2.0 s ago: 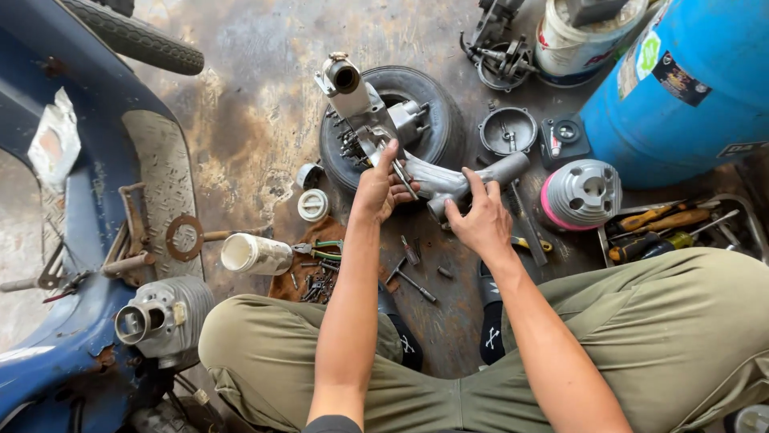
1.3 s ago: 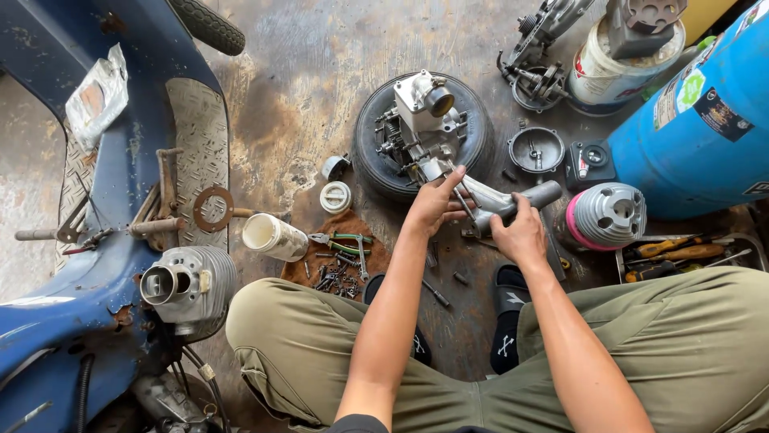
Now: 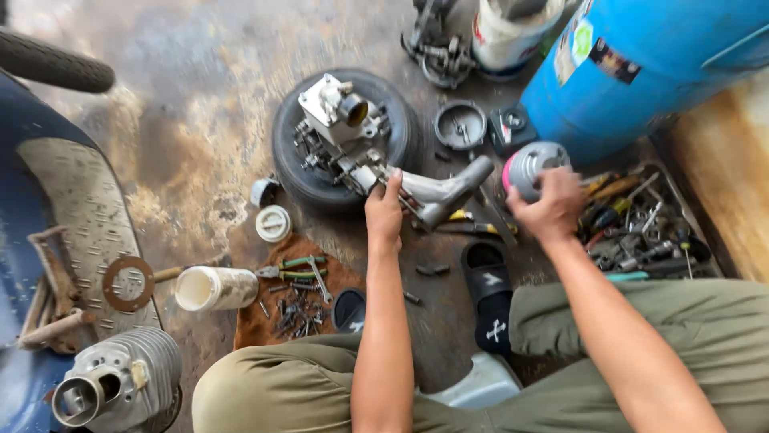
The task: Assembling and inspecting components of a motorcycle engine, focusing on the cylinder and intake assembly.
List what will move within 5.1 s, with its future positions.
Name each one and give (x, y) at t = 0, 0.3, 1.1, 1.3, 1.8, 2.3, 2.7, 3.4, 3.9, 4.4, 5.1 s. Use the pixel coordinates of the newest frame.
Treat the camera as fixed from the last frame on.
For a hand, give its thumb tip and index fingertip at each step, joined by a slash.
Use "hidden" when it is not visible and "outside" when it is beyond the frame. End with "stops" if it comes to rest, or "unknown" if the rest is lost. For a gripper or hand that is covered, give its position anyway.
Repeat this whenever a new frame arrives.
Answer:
silver engine crankcase with intake and swing arm: (365, 156) (367, 159) (379, 151) (387, 149) (394, 148) (392, 151) (388, 154) (389, 157) (388, 157) (389, 160) (385, 154)
round finned aluminium cylinder head: (540, 167) (532, 159) (502, 208) (497, 216) (480, 233) (478, 243) (476, 249) (473, 248) (473, 248) (476, 255) (494, 261)
left hand: (398, 176)/(399, 185) (400, 177)/(397, 186) (412, 170)/(404, 181) (423, 170)/(413, 181) (428, 173)/(418, 184) (428, 178)/(423, 189) (425, 179)/(424, 190) (426, 182)/(424, 194) (427, 185)/(426, 196) (400, 200)/(399, 203) (339, 120)/(356, 115)
right hand: (508, 196)/(533, 185) (524, 196)/(549, 138) (536, 236)/(516, 194) (518, 229)/(503, 195) (462, 238)/(486, 211) (449, 249)/(480, 208) (441, 248)/(475, 210) (436, 231)/(475, 207) (436, 228)/(472, 205) (445, 243)/(480, 214) (472, 250)/(484, 210)

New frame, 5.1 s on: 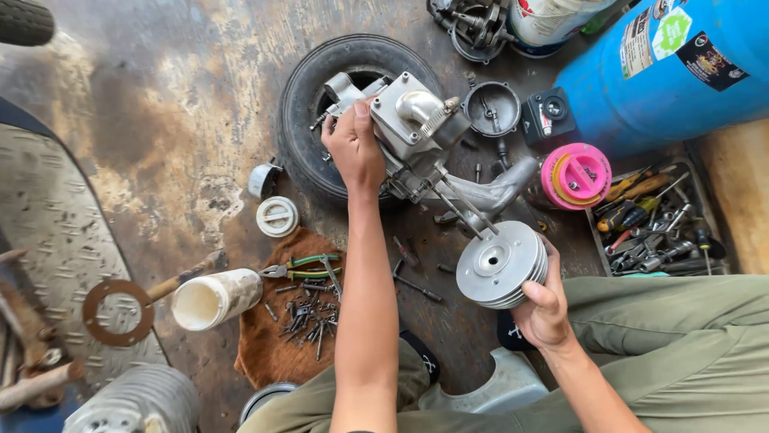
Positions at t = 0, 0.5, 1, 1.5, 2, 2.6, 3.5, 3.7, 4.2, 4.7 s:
silver engine crankcase with intake and swing arm: (417, 154) (411, 146) (416, 145) (418, 148) (429, 154) (435, 153) (436, 156) (441, 159) (450, 159) (455, 155)
round finned aluminium cylinder head: (501, 265) (484, 260) (483, 258) (487, 256) (491, 255) (507, 255) (485, 231) (491, 233) (469, 221) (470, 219)
left hand: (364, 106)/(382, 98) (359, 109)/(380, 98) (365, 112)/(380, 106) (372, 115)/(385, 110) (384, 118)/(394, 110) (416, 134)/(398, 110) (421, 141)/(405, 119) (428, 148)/(390, 117) (462, 239)/(425, 225) (485, 247)/(430, 221)
right hand: (526, 288)/(533, 234) (499, 283)/(521, 235) (500, 261)/(523, 232) (496, 257)/(522, 227) (455, 302)/(530, 219) (471, 306)/(535, 214) (449, 274)/(519, 205) (453, 280)/(523, 206) (477, 279)/(510, 195) (534, 233)/(506, 189)

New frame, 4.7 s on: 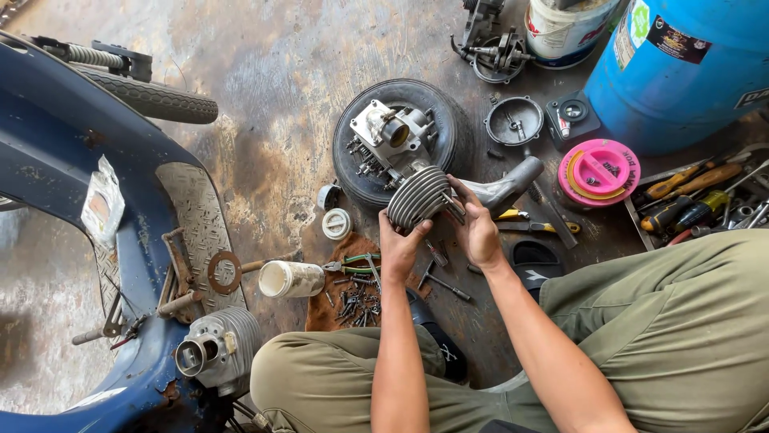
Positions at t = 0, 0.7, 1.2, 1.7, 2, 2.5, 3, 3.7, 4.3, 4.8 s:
round finned aluminium cylinder head: (421, 198) (413, 194) (412, 193) (414, 197) (414, 200) (422, 206) (430, 212) (439, 218) (442, 223) (438, 224)
left hand: (433, 220)/(403, 205) (421, 213)/(396, 203) (420, 214)/(396, 199) (414, 206)/(396, 196) (404, 195)/(399, 194) (411, 203)/(406, 204) (422, 212)/(413, 210) (402, 210)/(422, 213) (414, 202)/(428, 205) (396, 181)/(413, 186)
right hand: (467, 206)/(448, 175) (457, 201)/(441, 172) (458, 203)/(447, 175) (461, 201)/(447, 175) (457, 204)/(442, 179) (457, 195)/(446, 181) (433, 205)/(461, 190) (427, 218)/(461, 194) (434, 217)/(463, 197) (436, 220)/(464, 199)

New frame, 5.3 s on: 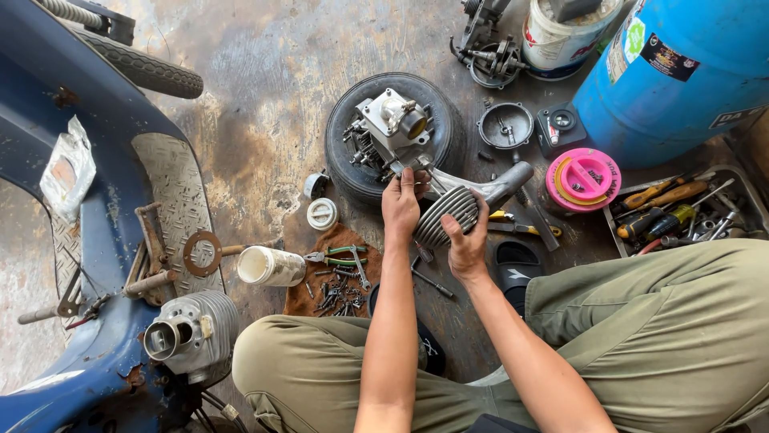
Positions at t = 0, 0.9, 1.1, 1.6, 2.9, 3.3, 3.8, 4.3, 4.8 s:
silver engine crankcase with intake and swing arm: (408, 152) (407, 148) (407, 147) (419, 138) (415, 141) (413, 136) (418, 139) (416, 146) (417, 148)
left hand: (406, 170)/(423, 174) (407, 169)/(425, 173) (406, 170)/(424, 173) (411, 158)/(424, 167) (432, 158)/(408, 171) (441, 151)/(388, 133) (470, 182)/(395, 137) (463, 179)/(389, 141) (410, 145)/(367, 125)
right hand: (443, 217)/(472, 190) (439, 215)/(471, 189) (438, 214)/(471, 190) (492, 199)/(466, 194) (489, 185)/(467, 192) (489, 182)/(464, 189) (493, 188)/(466, 191) (491, 192)/(466, 184) (425, 234)/(492, 189)

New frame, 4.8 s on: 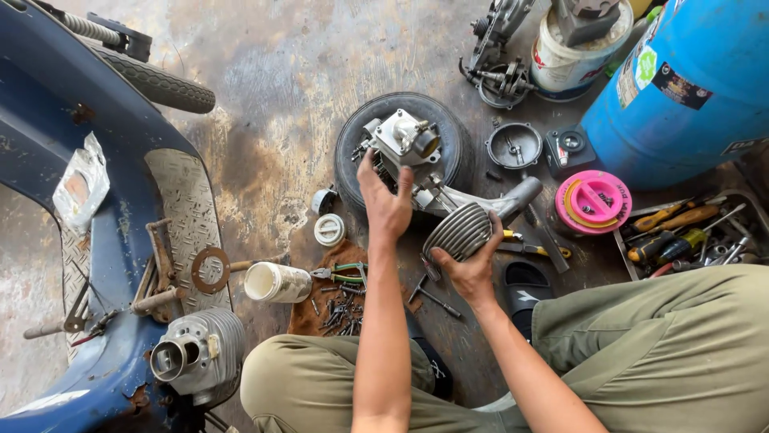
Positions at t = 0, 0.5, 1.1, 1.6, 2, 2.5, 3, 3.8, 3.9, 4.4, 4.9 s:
left hand: (411, 167)/(369, 146) (427, 156)/(371, 122) (422, 162)/(364, 131) (436, 188)/(422, 188) (422, 183)/(414, 177) (429, 186)/(420, 182) (426, 189)/(417, 183) (429, 188)/(411, 184) (429, 187)/(410, 183) (425, 183)/(406, 182) (436, 190)/(421, 193)
right hand: (425, 253)/(490, 211) (418, 259)/(484, 206) (442, 243)/(489, 199) (466, 221)/(485, 198) (463, 221)/(481, 202) (462, 220)/(476, 199) (469, 226)/(481, 204) (472, 227)/(481, 195) (493, 214)/(473, 202) (486, 207)/(468, 206) (496, 213)/(467, 201)

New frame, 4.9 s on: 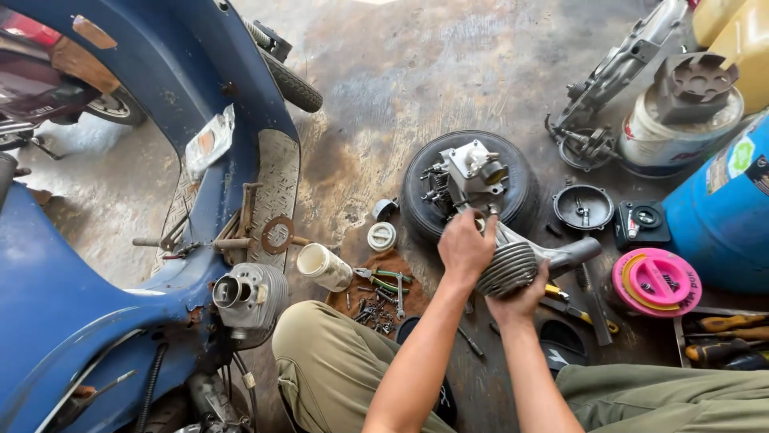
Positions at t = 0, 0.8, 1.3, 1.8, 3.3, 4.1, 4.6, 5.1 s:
round finned aluminium cylinder head: (507, 268) (496, 261) stops
left hand: (495, 220)/(480, 220) (486, 213)/(485, 190) (495, 225)/(480, 198) (499, 226)/(490, 199) (493, 223)/(486, 203) (492, 214)/(488, 196) (497, 220)/(492, 189) (472, 203)/(481, 223)
right hand: (548, 262)/(521, 244) (459, 266)/(536, 244) (531, 264)/(509, 244) (522, 258)/(506, 249) (523, 262)/(510, 253) (529, 260)/(514, 247) (540, 256)/(516, 243) (536, 253)/(510, 241)

